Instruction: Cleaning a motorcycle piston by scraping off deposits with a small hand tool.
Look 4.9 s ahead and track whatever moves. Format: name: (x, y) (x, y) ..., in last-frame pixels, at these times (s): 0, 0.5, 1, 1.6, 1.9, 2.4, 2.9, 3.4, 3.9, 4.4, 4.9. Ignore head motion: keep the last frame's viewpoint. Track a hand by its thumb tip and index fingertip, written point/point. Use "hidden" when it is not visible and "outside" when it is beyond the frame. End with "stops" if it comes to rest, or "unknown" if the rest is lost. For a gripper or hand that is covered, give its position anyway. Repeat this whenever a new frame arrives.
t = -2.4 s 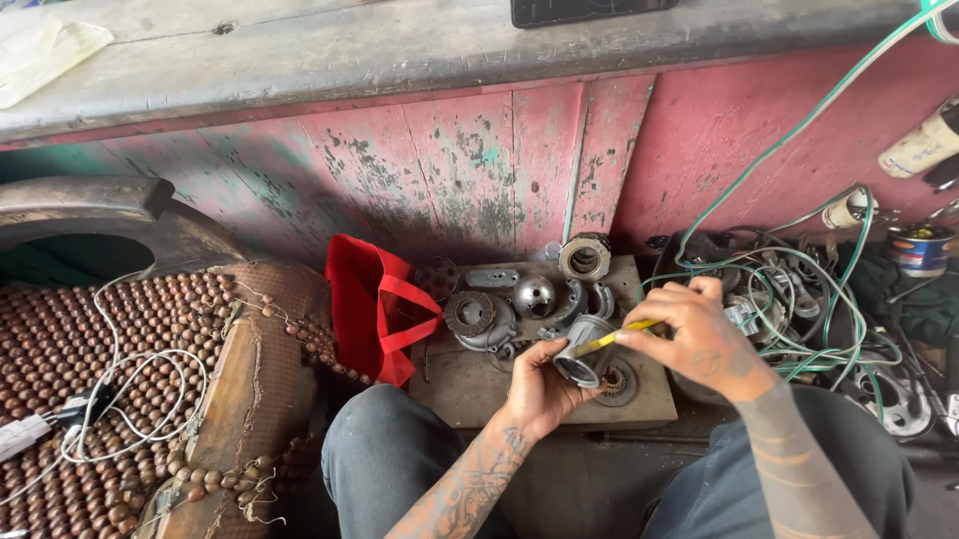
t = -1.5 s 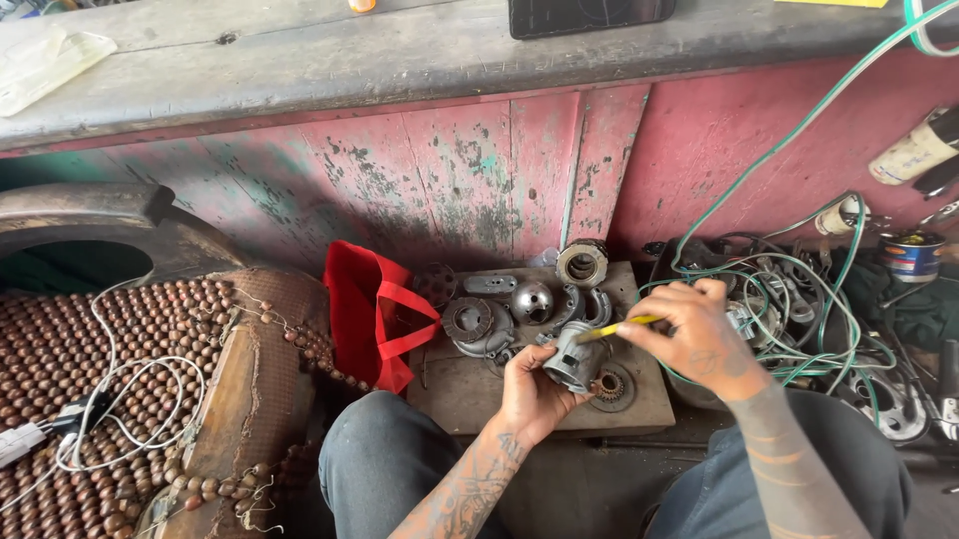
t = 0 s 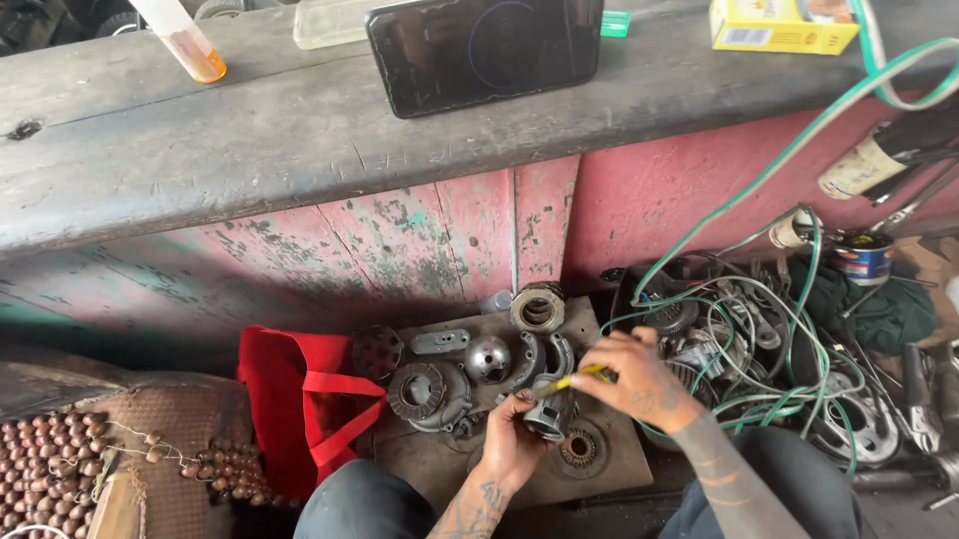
silver metal piston: (545, 412) (520, 407) (510, 428) outside (488, 518) (538, 468) (546, 455) (527, 469) (517, 468) stops
small yellow-handled brush: (572, 379) (562, 371) (546, 423) outside (524, 524) (583, 434) (575, 474) (565, 482) (561, 468) (559, 467) (553, 475)
left hand: (531, 404)/(534, 396) (505, 407)/(506, 400) (492, 433)/(490, 425) outside (465, 530)/(466, 505) (521, 465)/(521, 448) (532, 465)/(532, 440) (509, 477)/(508, 451) (497, 467)/(499, 452) stops
right hand: (569, 384)/(580, 381) (562, 373)/(571, 371) (553, 422)/(560, 419) outside/(506, 528) (527, 521)/(542, 505) (584, 435)/(599, 430) (576, 468)/(583, 470) (562, 484)/(576, 477) (560, 470)/(573, 464) (557, 464)/(566, 466) (550, 475)/(562, 473)

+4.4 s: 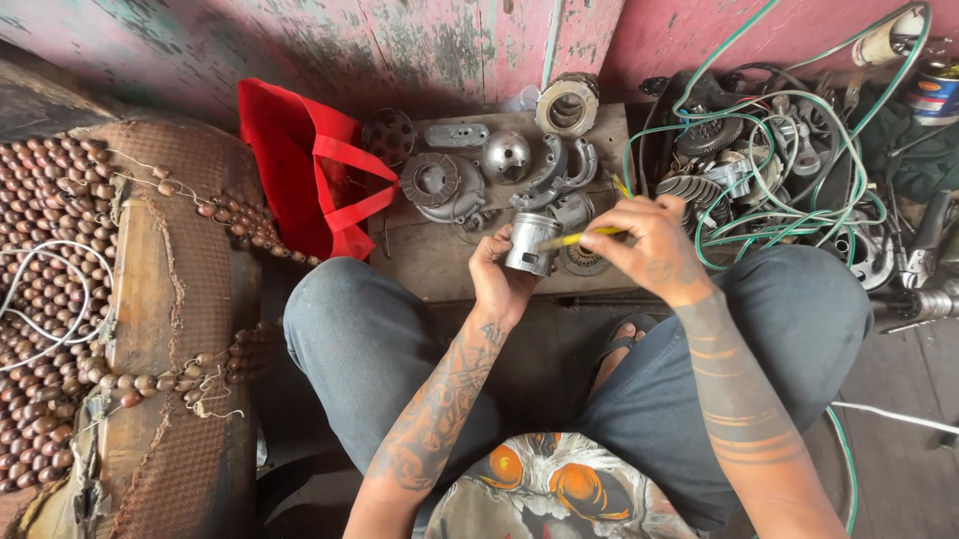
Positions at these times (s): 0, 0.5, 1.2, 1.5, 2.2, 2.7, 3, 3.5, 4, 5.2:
small yellow-handled brush: (578, 238) (572, 243) (566, 252) (566, 246) (561, 249) (584, 219) (580, 217) (569, 236) (558, 251) (589, 231)
left hand: (509, 245)/(515, 230) (510, 246)/(515, 231) (511, 245)/(514, 232) (509, 242)/(512, 230) (509, 242)/(511, 232) (506, 245)/(504, 236) (504, 232)/(504, 232) (508, 217)/(522, 224) (511, 223)/(507, 233) (506, 233)/(529, 231)
right hand: (578, 233)/(585, 239) (571, 240)/(580, 245) (567, 250)/(580, 252) (570, 236)/(586, 246) (561, 247)/(575, 254) (591, 220)/(596, 227) (588, 218)/(592, 224) (569, 236)/(586, 241) (558, 252)/(565, 250) (595, 221)/(594, 231)

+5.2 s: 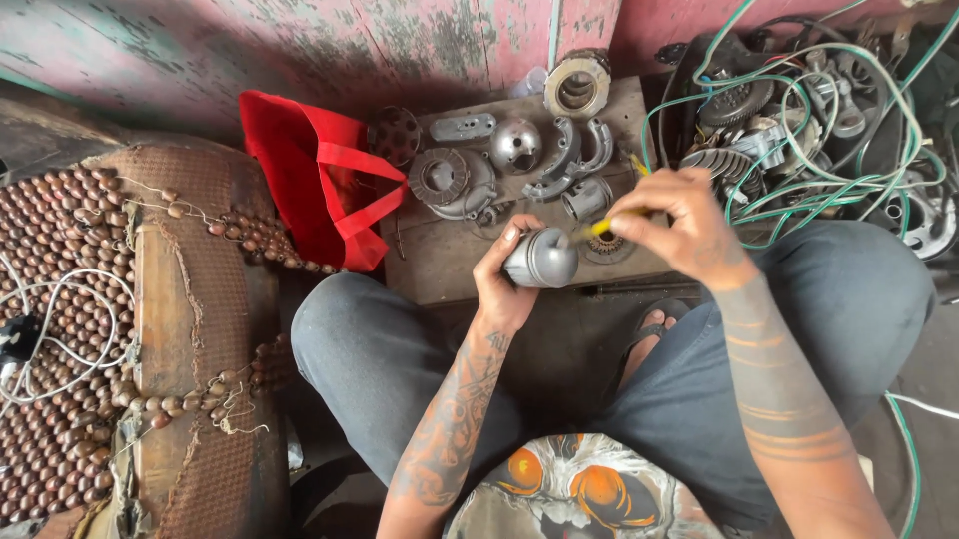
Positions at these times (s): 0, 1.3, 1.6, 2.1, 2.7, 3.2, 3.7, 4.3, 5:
silver metal piston: (542, 259) (541, 270) (539, 289) (533, 293) (529, 295) (538, 298) (535, 295) (532, 288) (537, 296)
small yellow-handled brush: (602, 226) (596, 249) (579, 259) (556, 258) (555, 245) (561, 254) (560, 256) (564, 238) (556, 265)
left hand: (514, 233)/(539, 229) (499, 257)/(527, 236) (491, 293)/(522, 259) (473, 281)/(522, 258) (469, 267)/(513, 238) (487, 252)/(529, 259) (481, 247)/(526, 260) (487, 242)/(528, 258) (501, 243)/(535, 262)
right hand: (608, 216)/(607, 225) (598, 243)/(607, 242) (583, 254)/(590, 248) (559, 253)/(561, 246) (561, 241)/(565, 234) (566, 251)/(569, 249) (562, 250)/(566, 251) (570, 235)/(577, 236) (557, 262)/(565, 265)

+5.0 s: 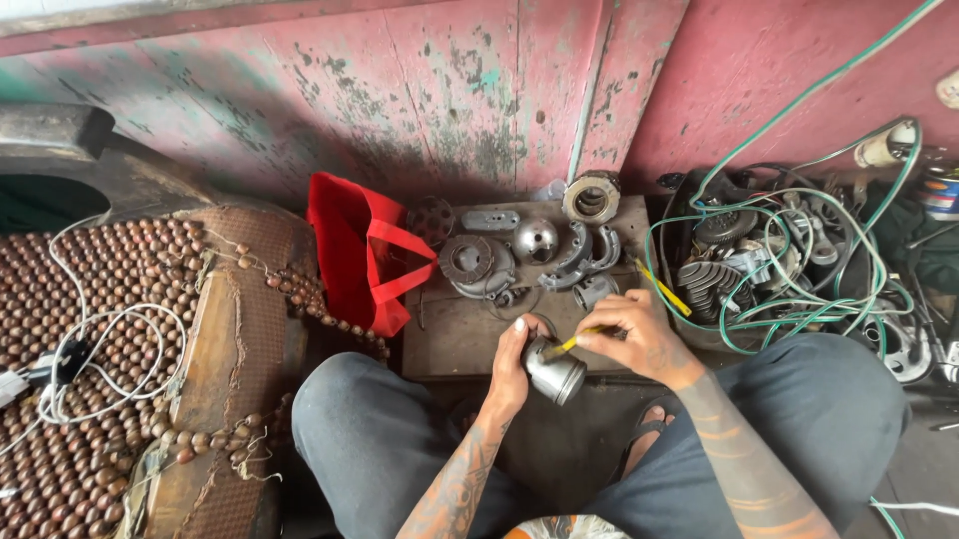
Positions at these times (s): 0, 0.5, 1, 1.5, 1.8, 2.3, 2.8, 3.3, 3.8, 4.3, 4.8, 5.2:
silver metal piston: (553, 370) (551, 364) (561, 377) (564, 382) (564, 381) (564, 390) (558, 394) (553, 393) (553, 397) (560, 403) (565, 385) (541, 363)
small yellow-handled brush: (572, 343) (583, 323) (587, 329) (575, 342) (580, 332) (570, 352) (569, 351) (565, 352) (556, 373) (568, 367) (596, 325) (560, 337)
left hand: (526, 318)/(553, 339) (523, 315)/(550, 334) (539, 325)/(557, 347) (547, 328)/(570, 353) (544, 326)/(566, 347) (544, 325)/(566, 356) (543, 324)/(573, 358) (527, 320)/(566, 362) (522, 329)/(558, 357) (536, 331)/(562, 372) (536, 328)/(557, 354) (505, 325)/(531, 342)
right hand: (573, 340)/(580, 344) (583, 316)/(588, 325) (588, 326)/(596, 330) (577, 338)/(585, 343) (581, 328)/(590, 330) (570, 351)/(578, 350) (573, 348)/(577, 347) (568, 348)/(574, 350) (556, 370)/(567, 370) (573, 365)/(577, 362) (603, 321)/(606, 326) (545, 361)/(538, 346)

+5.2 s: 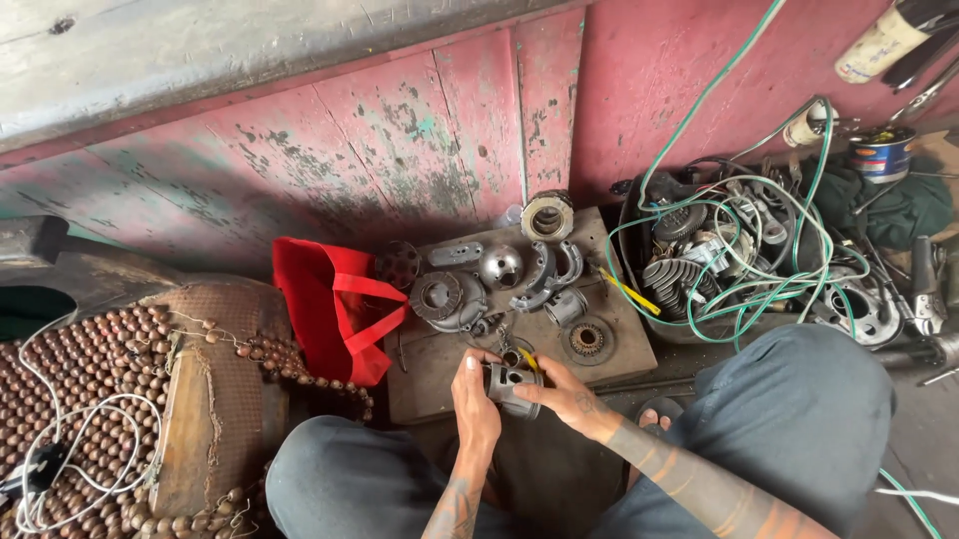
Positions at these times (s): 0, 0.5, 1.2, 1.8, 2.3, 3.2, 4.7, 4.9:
silver metal piston: (512, 389) (510, 389) (520, 342) (474, 370) (515, 373) (521, 389) (522, 370) (527, 375)
small yellow-handled brush: (529, 359) (533, 375) (551, 366) (584, 326) (569, 353) (545, 394) (546, 385) (547, 384)
left hand: (468, 358)/(499, 370) (455, 357)/(485, 356) (487, 332)/(509, 322) (434, 346)/(471, 346) (509, 348)/(502, 354) (516, 360)/(517, 370) (504, 343)/(520, 347) (518, 347)/(531, 352)
right hand: (517, 386)/(511, 372) (514, 383)/(513, 369) (513, 365)/(523, 335) (586, 330)/(572, 304) (550, 380)/(537, 375) (549, 399)/(555, 389) (560, 387)/(557, 393) (550, 392)/(556, 387)

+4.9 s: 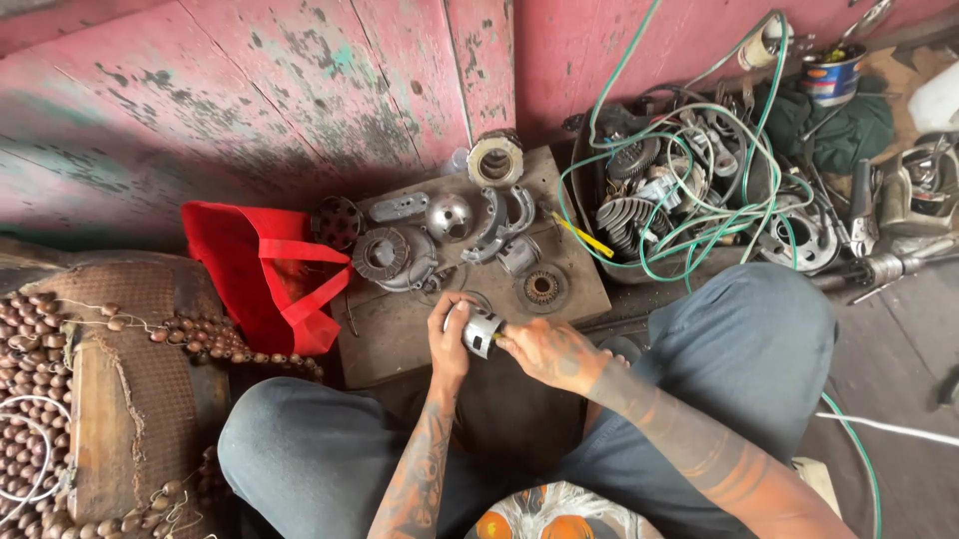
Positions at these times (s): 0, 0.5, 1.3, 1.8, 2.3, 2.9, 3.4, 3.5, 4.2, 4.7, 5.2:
silver metal piston: (478, 329) (463, 330) (472, 329) (479, 324) (479, 331) (489, 331) (481, 329) (464, 321) (453, 321) (446, 332) (412, 329)
small yellow-handled brush: (499, 337) (493, 342) (500, 336) (504, 321) (516, 332) (515, 330) (513, 328) (517, 322) (503, 324) (509, 331) (488, 335)
left hand: (466, 302)/(481, 305) (442, 303)/(463, 302) (461, 300)/(468, 306) (469, 296)/(470, 309) (469, 300)/(472, 308) (478, 301)/(482, 310) (471, 300)/(473, 304) (448, 293)/(455, 297) (445, 302)/(441, 296) (445, 321)/(437, 300) (390, 311)/(402, 300)
right hand: (502, 345)/(509, 339) (505, 344)/(518, 355) (502, 340)/(522, 354) (501, 327)/(521, 328) (504, 343)/(510, 331) (513, 339)/(521, 337) (516, 337)/(512, 329) (519, 338)/(512, 316) (506, 337)/(501, 328) (523, 340)/(510, 332) (497, 343)/(486, 330)

